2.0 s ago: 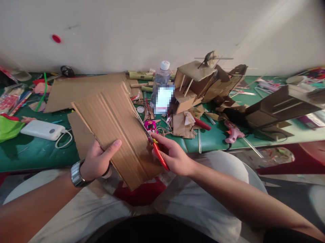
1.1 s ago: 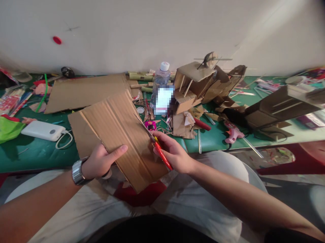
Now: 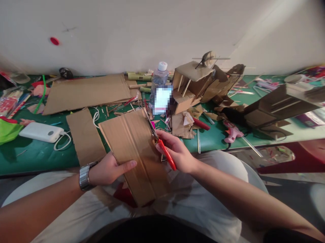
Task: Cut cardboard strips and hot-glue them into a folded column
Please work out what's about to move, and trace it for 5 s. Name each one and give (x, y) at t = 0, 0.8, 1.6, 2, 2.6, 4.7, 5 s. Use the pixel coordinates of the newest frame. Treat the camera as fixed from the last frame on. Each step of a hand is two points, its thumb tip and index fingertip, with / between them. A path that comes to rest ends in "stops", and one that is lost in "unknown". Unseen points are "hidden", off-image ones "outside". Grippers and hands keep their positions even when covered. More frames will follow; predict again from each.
rectangular cardboard strip: (135, 155) (134, 161) (136, 164) (135, 166) (135, 163) hidden (30, 123)
rectangular cardboard strip: (85, 137) (85, 137) (85, 137) (85, 137) (85, 137) (85, 137) (68, 172)
scissors with red and yellow handles: (158, 140) hidden (154, 141) (157, 141) (160, 138) (208, 215) (208, 215)
left hand: (138, 161)/(143, 149) (138, 163)/(143, 152) (138, 164)/(143, 154) (138, 168)/(144, 158) (134, 159)/(136, 149) unknown

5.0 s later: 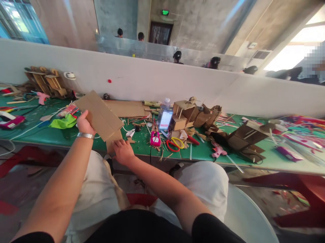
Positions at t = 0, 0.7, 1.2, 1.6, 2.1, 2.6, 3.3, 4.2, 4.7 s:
rectangular cardboard strip: (100, 115) (114, 120) (127, 133) (132, 133) (130, 129) (133, 130) stops
rectangular cardboard strip: (114, 140) (140, 113) (142, 123) (148, 123) (147, 123) (149, 125) (150, 124) (146, 124) (148, 125)
left hand: (87, 110)/(91, 108) (106, 113)/(107, 113) (120, 120)/(129, 121) (130, 131)/(137, 130) (133, 134)/(136, 128) (135, 140)/(138, 130) (139, 142)/(139, 128) (137, 144)/(136, 136) (139, 147)/(136, 138)
right hand: (113, 155)/(112, 144) (155, 133)/(148, 126) (155, 148)/(148, 141) (155, 142)/(160, 131) (154, 144)/(156, 136) (153, 145)/(155, 138) (153, 142)/(153, 144) stops

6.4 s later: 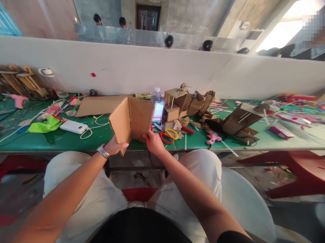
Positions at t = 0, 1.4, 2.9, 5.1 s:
rectangular cardboard strip: (121, 124) (116, 122) (112, 116) (112, 116)
rectangular cardboard strip: (141, 119) (139, 130) (119, 111) hidden
scissors with red and yellow handles: (168, 135) (168, 135) (167, 131) (143, 149)
left hand: (129, 141)/(129, 134) (115, 122)/(109, 115) (122, 128)/(119, 123) unknown
right hand: (145, 135)/(144, 134) (151, 135)/(148, 133) (164, 131)/(165, 125) (141, 150)/(138, 145)

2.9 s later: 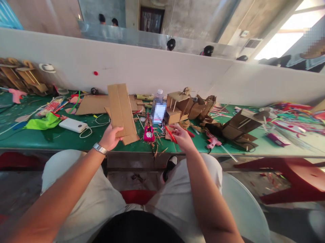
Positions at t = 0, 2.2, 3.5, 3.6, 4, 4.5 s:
rectangular cardboard strip: (121, 111) hidden (130, 118) stops
scissors with red and yellow handles: (170, 134) (147, 153) stops
right hand: (166, 134)/(167, 127) (143, 152)/(139, 146) stops

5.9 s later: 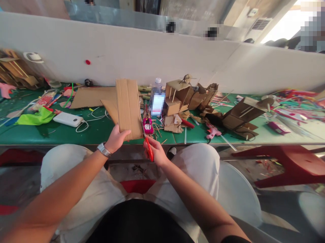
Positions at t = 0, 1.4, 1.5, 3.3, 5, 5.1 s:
rectangular cardboard strip: (129, 110) (134, 113) (133, 114) (132, 111) (100, 99) (101, 99)
scissors with red and yellow handles: (147, 142) (149, 140) (150, 139) (151, 140) (171, 132) (172, 132)
left hand: (131, 130)/(129, 123) (135, 134)/(132, 128) (135, 135)/(133, 128) (135, 134)/(133, 128) (112, 117)/(110, 114) (112, 117)/(111, 114)
right hand: (143, 142)/(141, 135) (146, 139)/(143, 137) (147, 138)/(144, 135) (146, 140)/(144, 131) (171, 132)/(172, 126) (171, 131)/(172, 125)

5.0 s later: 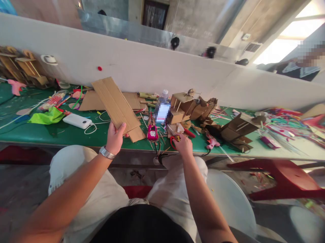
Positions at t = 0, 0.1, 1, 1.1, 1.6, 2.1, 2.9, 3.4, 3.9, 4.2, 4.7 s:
rectangular cardboard strip: (135, 134) (135, 134) (135, 134) (135, 134) (135, 134) (131, 125) (124, 121) (121, 119) (117, 118) (123, 118) (126, 120)
rectangular cardboard strip: (116, 106) (117, 106) (102, 133) (105, 140) (131, 147) (163, 153) (134, 169) (143, 119) (139, 117) (143, 117) (139, 120)
left hand: (126, 123)/(122, 120) (126, 123)/(123, 120) (117, 156)/(113, 153) (118, 163)/(115, 160) (133, 170)/(134, 166) (134, 137)/(127, 136) unknown
right hand: (174, 140)/(176, 135) (175, 139)/(176, 134) (153, 147)/(149, 142) (154, 147)/(151, 142) (140, 163)/(137, 157) (163, 173)/(165, 159) (149, 201)/(141, 183) (144, 140)/(143, 134) (141, 137)/(141, 131) (142, 137)/(143, 130) (139, 139)/(139, 134)

